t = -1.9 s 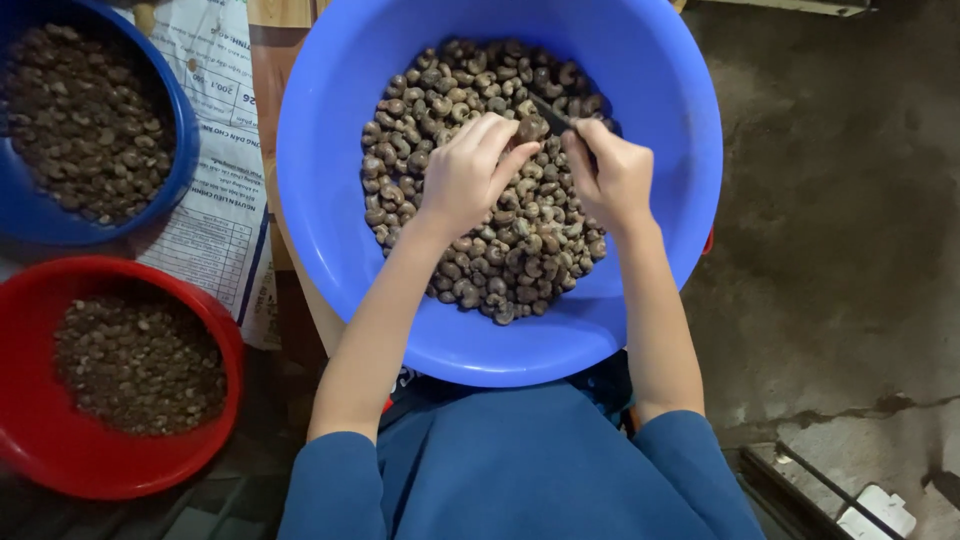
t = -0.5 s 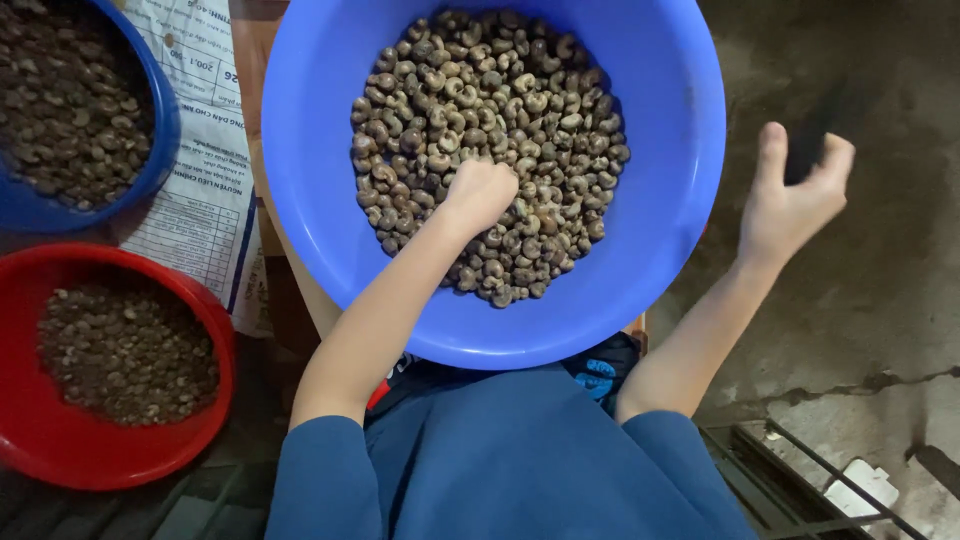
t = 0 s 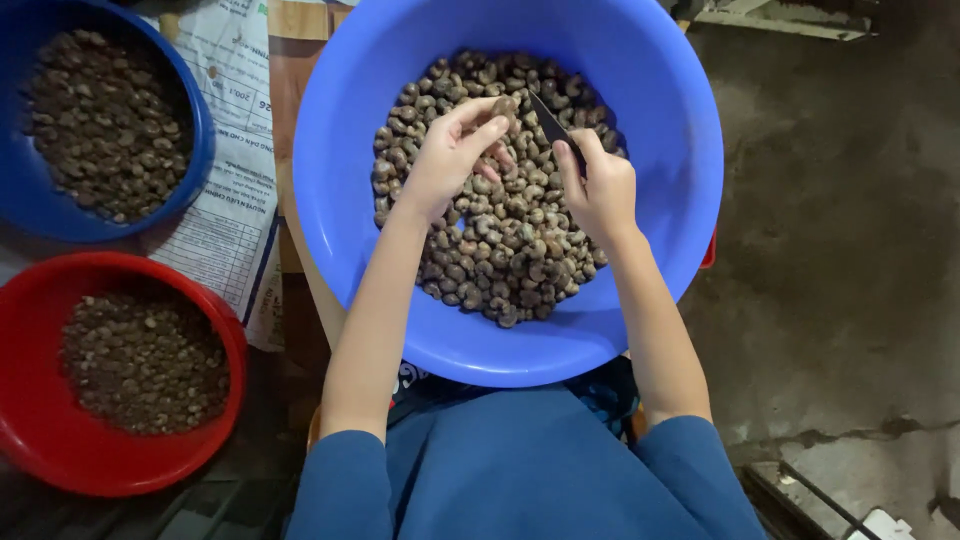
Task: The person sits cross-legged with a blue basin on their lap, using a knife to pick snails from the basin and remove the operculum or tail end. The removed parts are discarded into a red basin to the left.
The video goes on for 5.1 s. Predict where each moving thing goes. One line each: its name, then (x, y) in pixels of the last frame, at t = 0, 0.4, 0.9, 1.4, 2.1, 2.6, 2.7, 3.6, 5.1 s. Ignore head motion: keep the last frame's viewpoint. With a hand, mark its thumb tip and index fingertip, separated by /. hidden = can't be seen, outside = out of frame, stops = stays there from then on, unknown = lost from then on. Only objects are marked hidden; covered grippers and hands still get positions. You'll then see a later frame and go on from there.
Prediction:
small dark knife: (557, 129) (552, 138) (554, 141) (557, 144) (581, 123) (566, 132) (563, 127) (567, 123) (592, 127)
brown snail-like cashew nut: (506, 108) (524, 121) (527, 128) (534, 135) (551, 145) (543, 135) (534, 118) (543, 146) (563, 166)
left hand: (505, 122)/(511, 103) (527, 137)/(521, 119) (525, 138)/(531, 129) (529, 144)/(533, 132) (540, 167)/(553, 132) (535, 142)/(536, 130) (528, 133)/(525, 114) (539, 152)/(537, 135) (560, 189)/(561, 161)
right hand: (561, 141)/(564, 149) (563, 148)/(566, 148) (566, 150)/(571, 146) (563, 153)/(568, 147) (548, 153)/(562, 134) (558, 146)/(569, 134) (573, 147)/(578, 134) (556, 147)/(560, 125) (569, 156)/(577, 153)

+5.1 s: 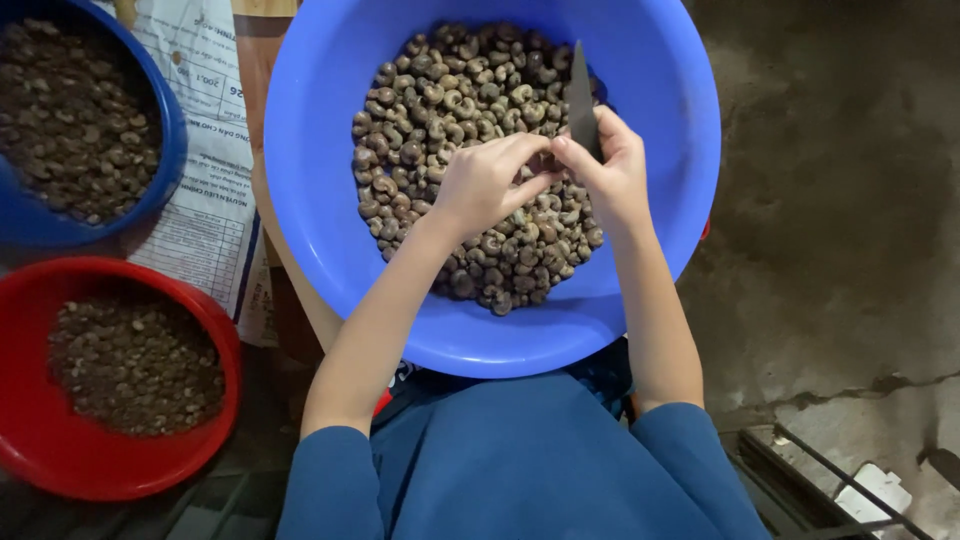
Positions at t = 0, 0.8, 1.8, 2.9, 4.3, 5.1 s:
small dark knife: (582, 105) (765, 100) (554, 99) (569, 99) (550, 113) (825, 149)
brown snail-like cashew nut: hidden hidden (513, 93) (531, 116) (499, 95) (769, 144)
left hand: (550, 174)/(550, 144) (495, 217)/(495, 223) (512, 113)/(522, 93) (523, 133)/(529, 108) (500, 109)/(493, 81) (440, 170)/(442, 165)
right hand: (558, 138)/(567, 134) (735, 92)/(744, 98) (561, 122)/(560, 110) (575, 117)/(578, 116) (562, 123)/(566, 112) (794, 136)/(819, 135)

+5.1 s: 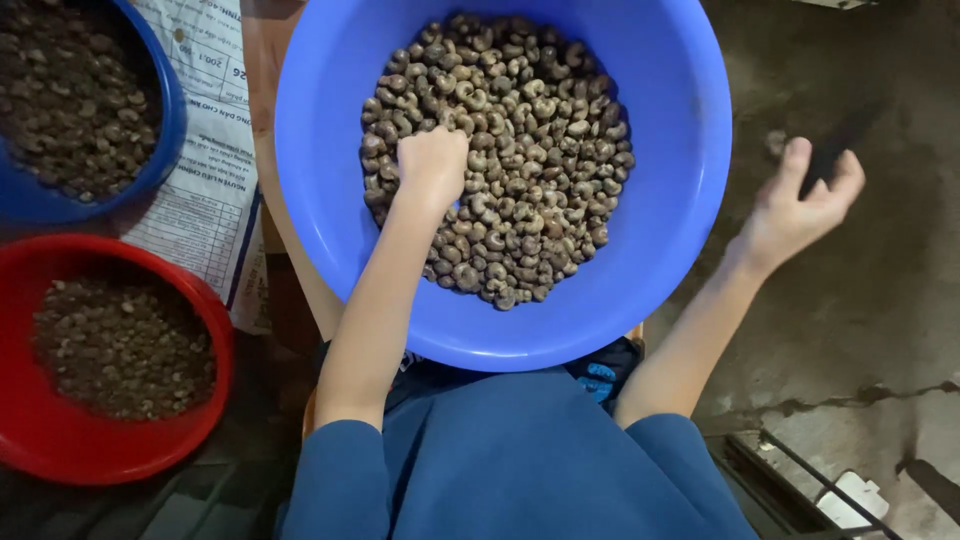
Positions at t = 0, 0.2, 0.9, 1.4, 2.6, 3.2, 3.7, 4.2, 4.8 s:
small dark knife: (833, 150) (851, 149) (551, 93) (539, 101) (552, 98) (544, 100) (576, 80) (546, 96) (587, 77)
brown snail-like cashew nut: hidden hidden (511, 76) (517, 83) (516, 87) (513, 90) (540, 108) (513, 67) (554, 103)
left hand: (444, 160)/(446, 154) (456, 163)/(457, 143) (505, 94)/(506, 61) (514, 100)/(514, 71) (511, 103)/(487, 80) (509, 104)/(482, 94) (530, 128)/(538, 91) (514, 82)/(515, 54) (543, 122)/(552, 102)
right hand: (803, 136)/(827, 136) (822, 145)/(856, 140) (563, 114)/(568, 107) (557, 116)/(559, 107) (569, 113)/(572, 101) (563, 116)/(566, 104) (555, 109)/(562, 99) (560, 113)/(565, 113) (556, 108)/(560, 105)

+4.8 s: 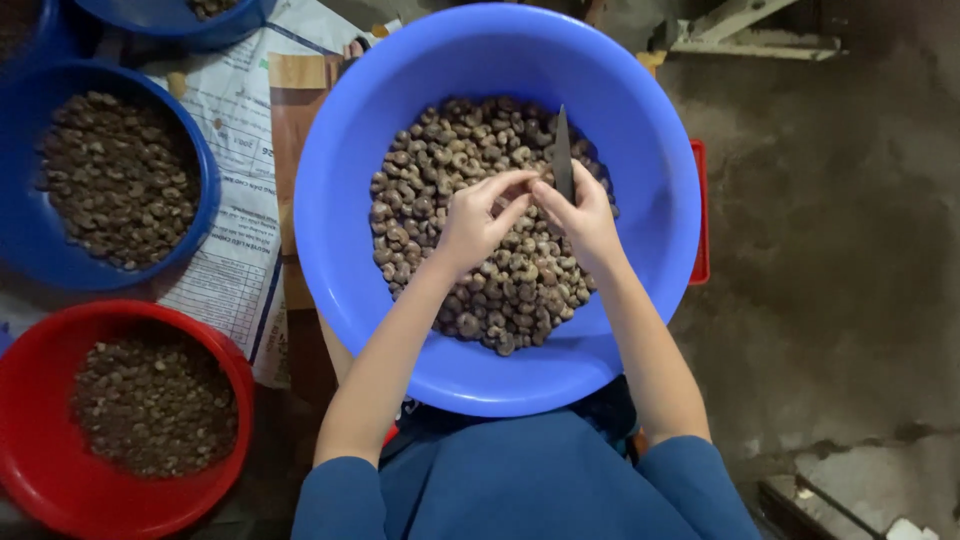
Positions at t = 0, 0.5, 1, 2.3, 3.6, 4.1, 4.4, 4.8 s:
small dark knife: (562, 156) (740, 190) (695, 140) (545, 146) (571, 148) (584, 143) (570, 147) (585, 142)
brown snail-like cashew nut: hidden hidden hidden (519, 131) (533, 155) (537, 154) (540, 147) (557, 177)
left hand: (528, 194)/(534, 177) (542, 244)/(534, 242) (546, 277)/(549, 271) (518, 142)/(516, 120) (534, 169)/(522, 151) (539, 168)/(536, 159) (536, 164)/(545, 174) (554, 197)/(544, 172)
right hand: (537, 183)/(542, 179) (707, 188)/(715, 194) (664, 139)/(670, 139) (556, 161)/(557, 169) (585, 168)/(584, 161) (593, 155)/(593, 164) (575, 165)/(578, 166) (568, 168)/(568, 161)

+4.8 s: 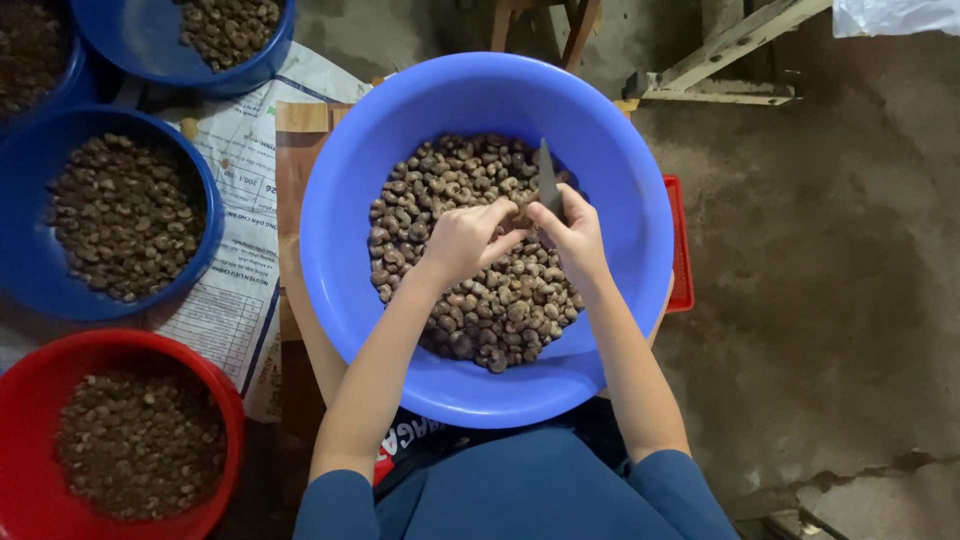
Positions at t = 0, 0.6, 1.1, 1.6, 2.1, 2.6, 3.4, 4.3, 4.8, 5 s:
small dark knife: (547, 183) (550, 184) (543, 176) (529, 189) (553, 182) (554, 187) (530, 209) (746, 217) (634, 178) (568, 163)
brown snail-like cashew nut: (523, 214) (505, 187) (499, 182) (506, 189) (522, 204) (518, 200) (498, 199) (699, 231) hidden hidden
left hand: (521, 232)/(511, 210) (506, 195)/(513, 220) (504, 192)/(502, 225) (506, 197)/(498, 230) (520, 216)/(518, 198) (512, 213)/(510, 183) (492, 207)/(501, 190) (425, 252)/(419, 265) (486, 340)/(454, 303) (518, 345)/(490, 321)
right hand: (534, 206)/(534, 201) (552, 195)/(543, 197) (548, 193)/(547, 193) (536, 201)/(531, 204) (537, 203)/(541, 193) (528, 209)/(539, 209) (530, 214)/(533, 208) (719, 218)/(723, 219) (646, 155)/(619, 155) (572, 153)/(551, 161)

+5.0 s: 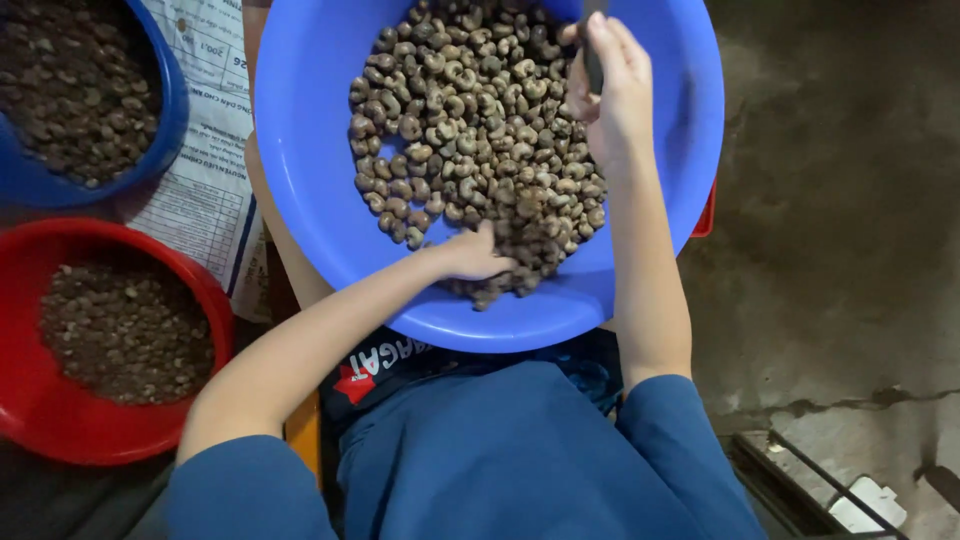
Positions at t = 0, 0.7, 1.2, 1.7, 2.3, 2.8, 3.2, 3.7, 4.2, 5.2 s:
small dark knife: (593, 37) (651, 59) (648, 46) (591, 40) (535, 72) (532, 64) (526, 86) (555, 66) (558, 68) (539, 66)
brown snail-like cashew nut: hidden hidden hidden (533, 142) (506, 75) (494, 62) (490, 57) (531, 104) (505, 79) (511, 91)
left hand: (512, 263)/(484, 235) (518, 195)/(528, 197) (557, 221)/(562, 214) (524, 143)/(531, 134) (495, 92)/(509, 71) (478, 76)/(499, 79) (478, 77)/(498, 77) (523, 124)/(524, 89) (505, 96)/(508, 68) (509, 117)/(511, 78)
right hand: (601, 23)/(571, 35) (662, 38)/(638, 37) (653, 37)/(629, 41) (575, 68)/(573, 69) (516, 98)/(523, 72) (552, 86)/(558, 77) (544, 98)/(542, 88) (540, 95)/(544, 78) (551, 89)/(547, 82) (530, 101)/(529, 88)

